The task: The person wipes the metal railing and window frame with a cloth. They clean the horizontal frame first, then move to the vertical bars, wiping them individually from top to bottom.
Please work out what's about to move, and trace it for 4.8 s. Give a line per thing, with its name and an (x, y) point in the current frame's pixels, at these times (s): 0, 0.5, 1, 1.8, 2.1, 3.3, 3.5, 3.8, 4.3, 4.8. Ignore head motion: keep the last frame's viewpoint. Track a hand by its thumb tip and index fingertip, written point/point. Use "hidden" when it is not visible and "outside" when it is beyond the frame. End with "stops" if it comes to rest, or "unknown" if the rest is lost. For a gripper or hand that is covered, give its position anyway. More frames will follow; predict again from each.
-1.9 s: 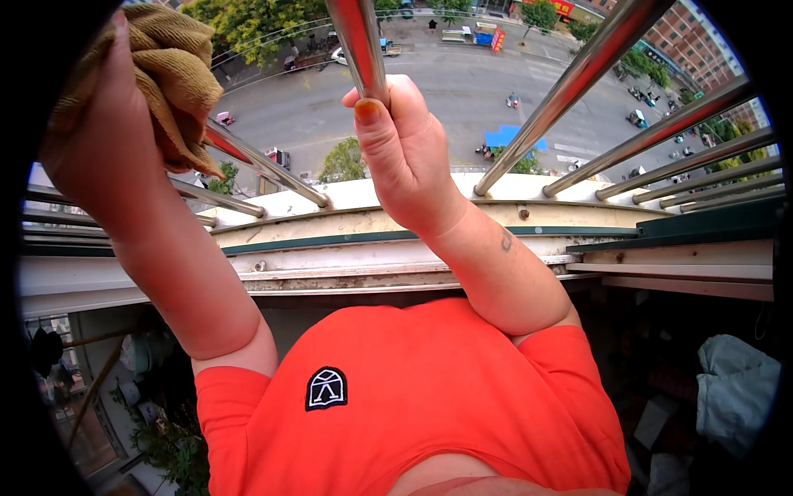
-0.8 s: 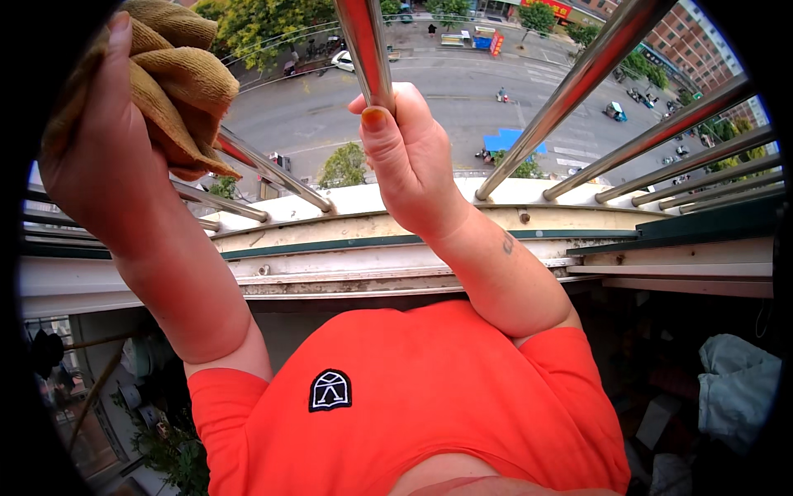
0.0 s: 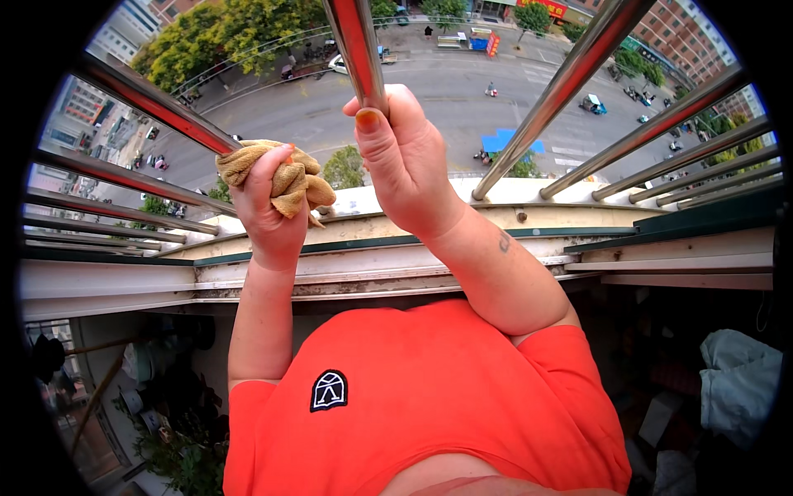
tan cleaning cloth: (285, 177) (163, 95) (258, 157) (169, 96) (198, 127) (218, 131) (272, 168) (292, 186) (281, 176) (270, 165)
left hand: (299, 173)/(291, 147) (122, 49)/(106, 48) (275, 145)/(255, 122) (120, 48)/(118, 39) (223, 98)/(195, 71) (238, 110)/(211, 84) (290, 156)/(276, 135) (302, 181)/(294, 149) unknown

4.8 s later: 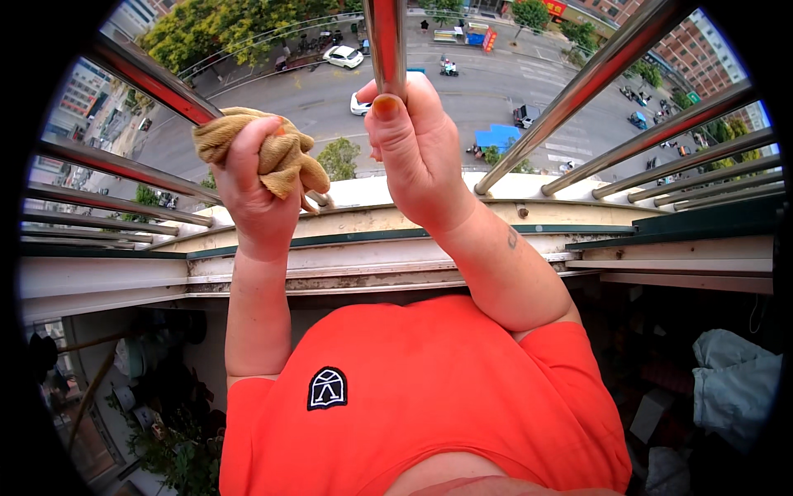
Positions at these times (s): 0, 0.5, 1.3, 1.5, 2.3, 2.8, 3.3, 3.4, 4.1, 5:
tan cleaning cloth: (273, 151) (223, 131) (291, 166) (298, 181) (230, 124) (293, 176) (186, 78) (189, 93) (273, 157) (292, 165)
left hand: (295, 145)/(275, 119) (236, 121)/(224, 85) (308, 164)/(297, 135) (309, 179)/(309, 149) (256, 107)/(234, 78) (296, 173)/(296, 141) (199, 43)/(160, 16) (211, 67)/(175, 32) (280, 150)/(270, 113) (306, 167)/(301, 138)

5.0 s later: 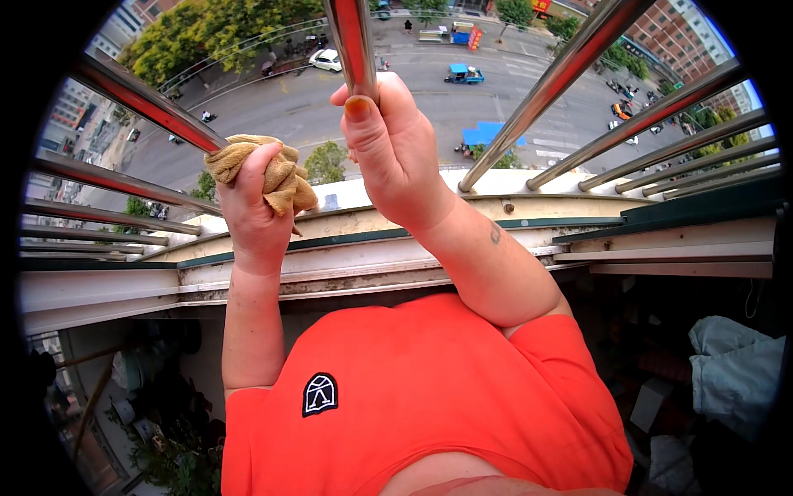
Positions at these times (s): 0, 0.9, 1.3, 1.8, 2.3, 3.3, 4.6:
tan cleaning cloth: (273, 172) (197, 124) (275, 180) (152, 97) (254, 161) (151, 92) (153, 95)
left hand: (287, 174)/(280, 144) (222, 102)/(183, 74) (287, 178)/(279, 146) unknown

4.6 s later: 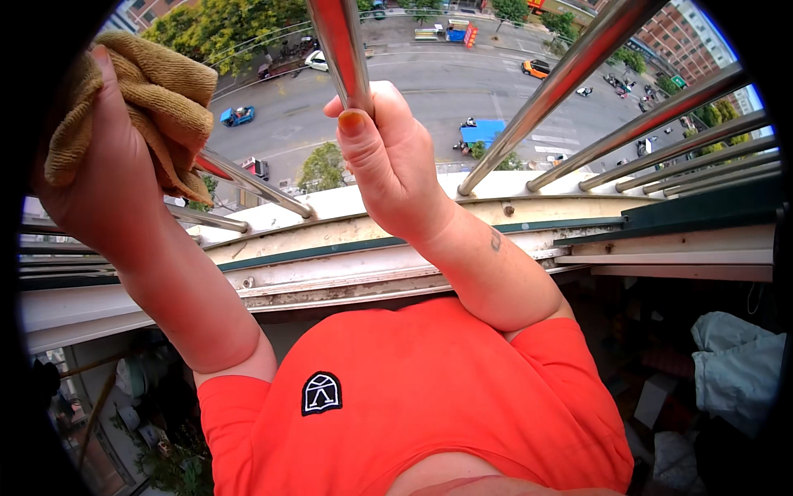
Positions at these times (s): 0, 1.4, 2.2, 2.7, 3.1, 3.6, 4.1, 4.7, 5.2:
tan cleaning cloth: (143, 112) (168, 121) (250, 184) (172, 121) (229, 167) (190, 166) (164, 128) (269, 169) hidden
right hand: (337, 126)/(338, 122) (336, 123)/(342, 119) (328, 121)/(339, 119) (330, 124)/(341, 121) (333, 122)/(344, 120) (322, 121)/(332, 119) (335, 123)/(340, 118) (387, 101)/(361, 95) (398, 89)/(371, 87)

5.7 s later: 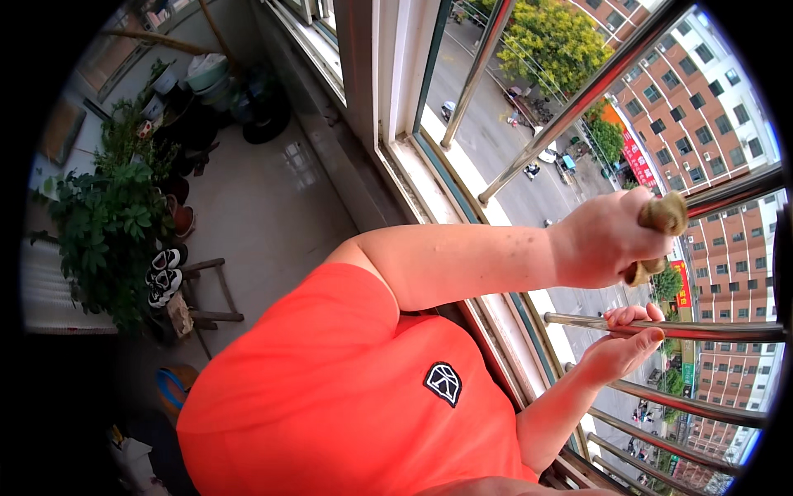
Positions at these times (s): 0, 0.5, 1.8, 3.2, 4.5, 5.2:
tan cleaning cloth: (657, 233) (632, 240) (607, 245) (691, 214) (697, 198) (569, 252)
left hand: (646, 265)/(661, 256) (623, 278)/(635, 267) (606, 274)/(623, 267) (692, 214)/(728, 214) (720, 184)/(748, 172) (564, 258)/(595, 254)
right hand: (664, 339)/(648, 304) (665, 339)/(650, 305) (659, 337)/(644, 304) (643, 316)/(636, 298) stops

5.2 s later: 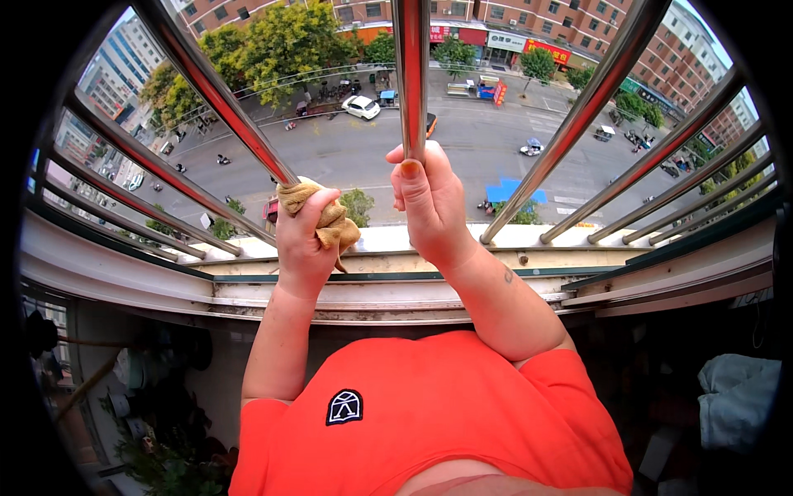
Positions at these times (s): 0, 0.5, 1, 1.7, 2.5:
tan cleaning cloth: (325, 216) hidden hidden hidden (134, 14)

